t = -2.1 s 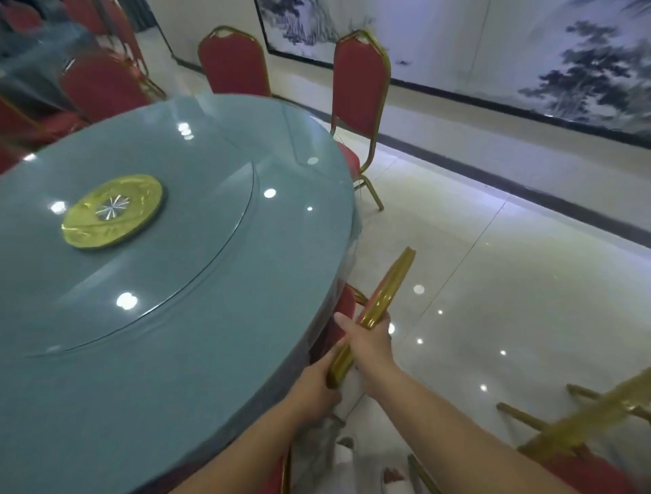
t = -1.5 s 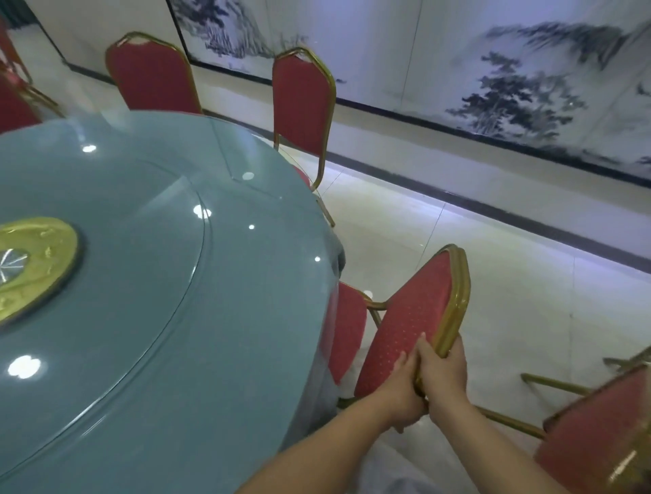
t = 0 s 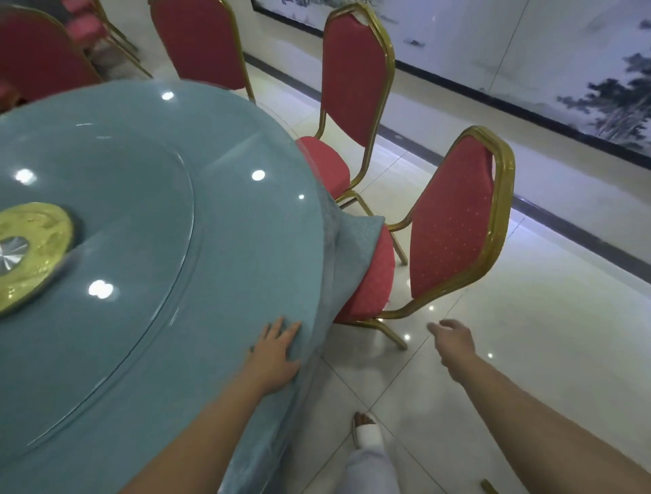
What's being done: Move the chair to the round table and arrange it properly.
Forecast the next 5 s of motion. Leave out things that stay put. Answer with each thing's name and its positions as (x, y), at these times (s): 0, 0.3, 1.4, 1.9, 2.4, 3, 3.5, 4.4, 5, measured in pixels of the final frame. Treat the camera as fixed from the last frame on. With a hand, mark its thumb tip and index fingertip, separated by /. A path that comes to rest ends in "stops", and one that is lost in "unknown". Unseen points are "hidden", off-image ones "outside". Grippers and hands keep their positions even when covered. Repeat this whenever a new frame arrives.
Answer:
red chair with gold frame: hidden hidden outside outside outside outside outside (295, 464) (278, 483)
left hand: (299, 362)/(295, 320) (215, 477)/(225, 436) outside outside outside outside outside outside outside
right hand: (430, 322)/(436, 323) (296, 447)/(298, 436) unknown

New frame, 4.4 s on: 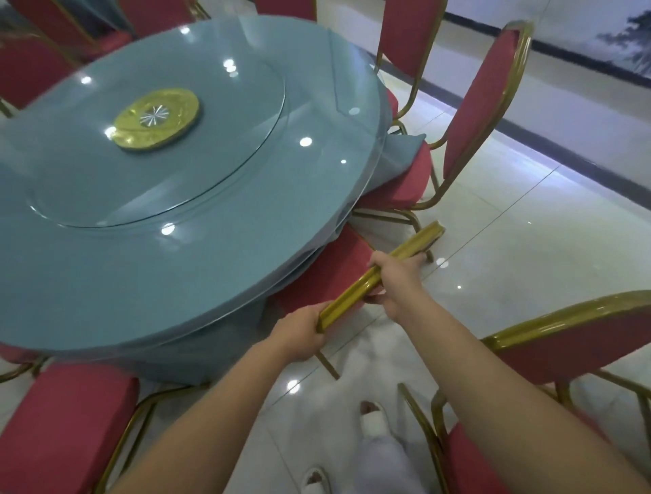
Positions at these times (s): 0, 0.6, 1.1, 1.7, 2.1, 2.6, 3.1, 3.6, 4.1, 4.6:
red chair with gold frame: (341, 280) (330, 292) stops
red chair with gold frame: (66, 428) (66, 428) (66, 428) outside outside outside outside (98, 416) stops
left hand: (332, 337)/(344, 310) outside/(121, 434) outside outside outside outside outside outside outside outside
right hand: (368, 265)/(403, 250) (154, 456)/(207, 400) outside outside outside outside outside outside outside outside

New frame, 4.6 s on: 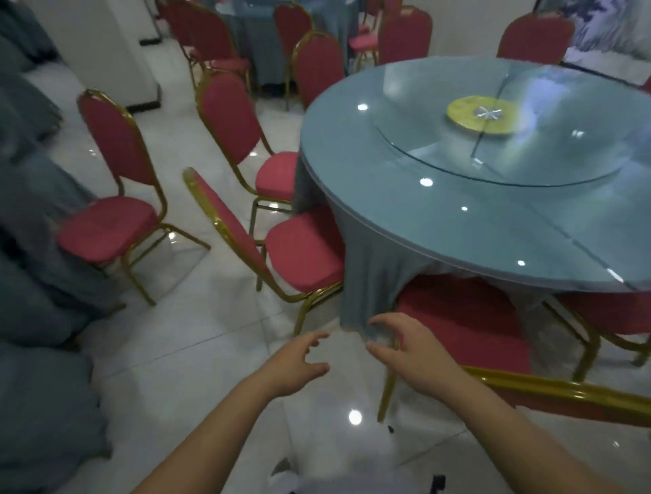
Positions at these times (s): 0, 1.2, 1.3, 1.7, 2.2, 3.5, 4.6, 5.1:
red chair with gold frame: (478, 346) (478, 346) (478, 346) (476, 350) (474, 357) (521, 386) (536, 350) (544, 351)
left hand: (330, 364)/(328, 331) (274, 346)/(288, 328) (302, 364)/(319, 340) (418, 411)/(434, 355) (480, 412)/(514, 412) (582, 471)/(609, 455) outside outside
right hand: (366, 344)/(366, 322) (319, 343)/(334, 328) (358, 366)/(376, 348) (535, 429)/(555, 367) outside outside outside outside

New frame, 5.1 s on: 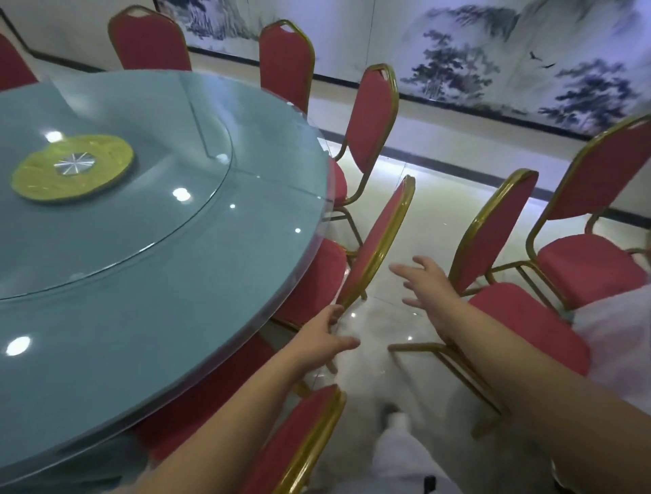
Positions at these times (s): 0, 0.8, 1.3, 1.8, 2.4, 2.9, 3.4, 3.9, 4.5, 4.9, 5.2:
red chair with gold frame: (344, 273) (367, 251) (368, 230) (339, 250) stops
red chair with gold frame: (244, 418) (244, 418) (244, 418) (244, 418) (260, 423) (271, 381) (264, 385) (262, 397) stops
left hand: (362, 342)/(345, 307) (406, 272)/(398, 248) (416, 240)/(402, 219) (361, 419)/(313, 380) outside outside outside outside outside unknown
right hand: (388, 263)/(410, 257) (417, 204)/(423, 198) (415, 172)/(424, 163) (378, 396)/(333, 355) (374, 427)/(366, 435) (383, 358)/(378, 368) (364, 365)/(360, 377) outside/(221, 493) outside outside unknown

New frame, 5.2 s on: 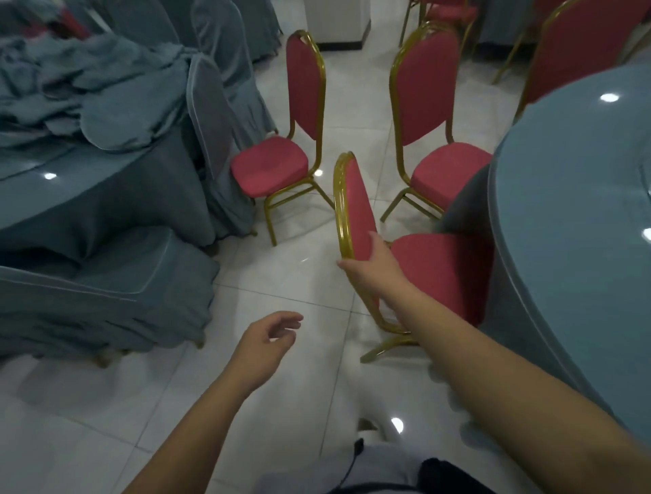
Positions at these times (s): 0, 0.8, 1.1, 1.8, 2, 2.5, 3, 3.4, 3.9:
red chair with gold frame: (407, 260) (396, 289) (367, 360) (424, 396) (459, 389) (482, 401) (467, 405) stops
left hand: (291, 333)/(303, 320) (292, 235)/(310, 190) (250, 295)/(260, 309) (320, 311)/(337, 333) (363, 308)/(376, 326) (388, 335)/(399, 355) (354, 337)/(400, 325) (301, 185)/(310, 170) (298, 99)/(288, 94)
right hand: (337, 260)/(368, 231) (342, 316)/(333, 300) (293, 458)/(296, 418) outside/(371, 483) outside/(438, 481) outside (373, 356)/(413, 340) (327, 195)/(339, 186) (328, 121)/(330, 115)

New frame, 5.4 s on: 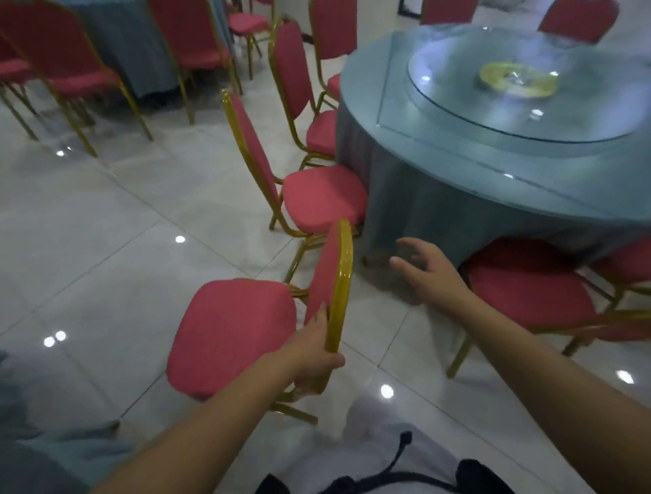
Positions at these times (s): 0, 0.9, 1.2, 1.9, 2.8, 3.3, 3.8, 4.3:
red chair with gold frame: (275, 326) (386, 319) (392, 286) (392, 260) (387, 259) stops
red chair with gold frame: (297, 188) (297, 188) (297, 188) (297, 188) (288, 153) (279, 118) (257, 112) (250, 98)
left hand: (346, 361)/(329, 296) (320, 330)/(352, 323) (332, 267)/(354, 268) (334, 224)/(354, 213) (249, 95)/(236, 95) (242, 73)/(241, 67) (229, 74)/(225, 72) (269, 137)/(291, 136)
right hand: (391, 258)/(393, 244) (452, 377)/(442, 360) (438, 323)/(432, 316) (391, 255)/(414, 237) (250, 139)/(258, 131) (247, 116)/(250, 101) (225, 117)/(238, 109) (297, 147)/(316, 150)

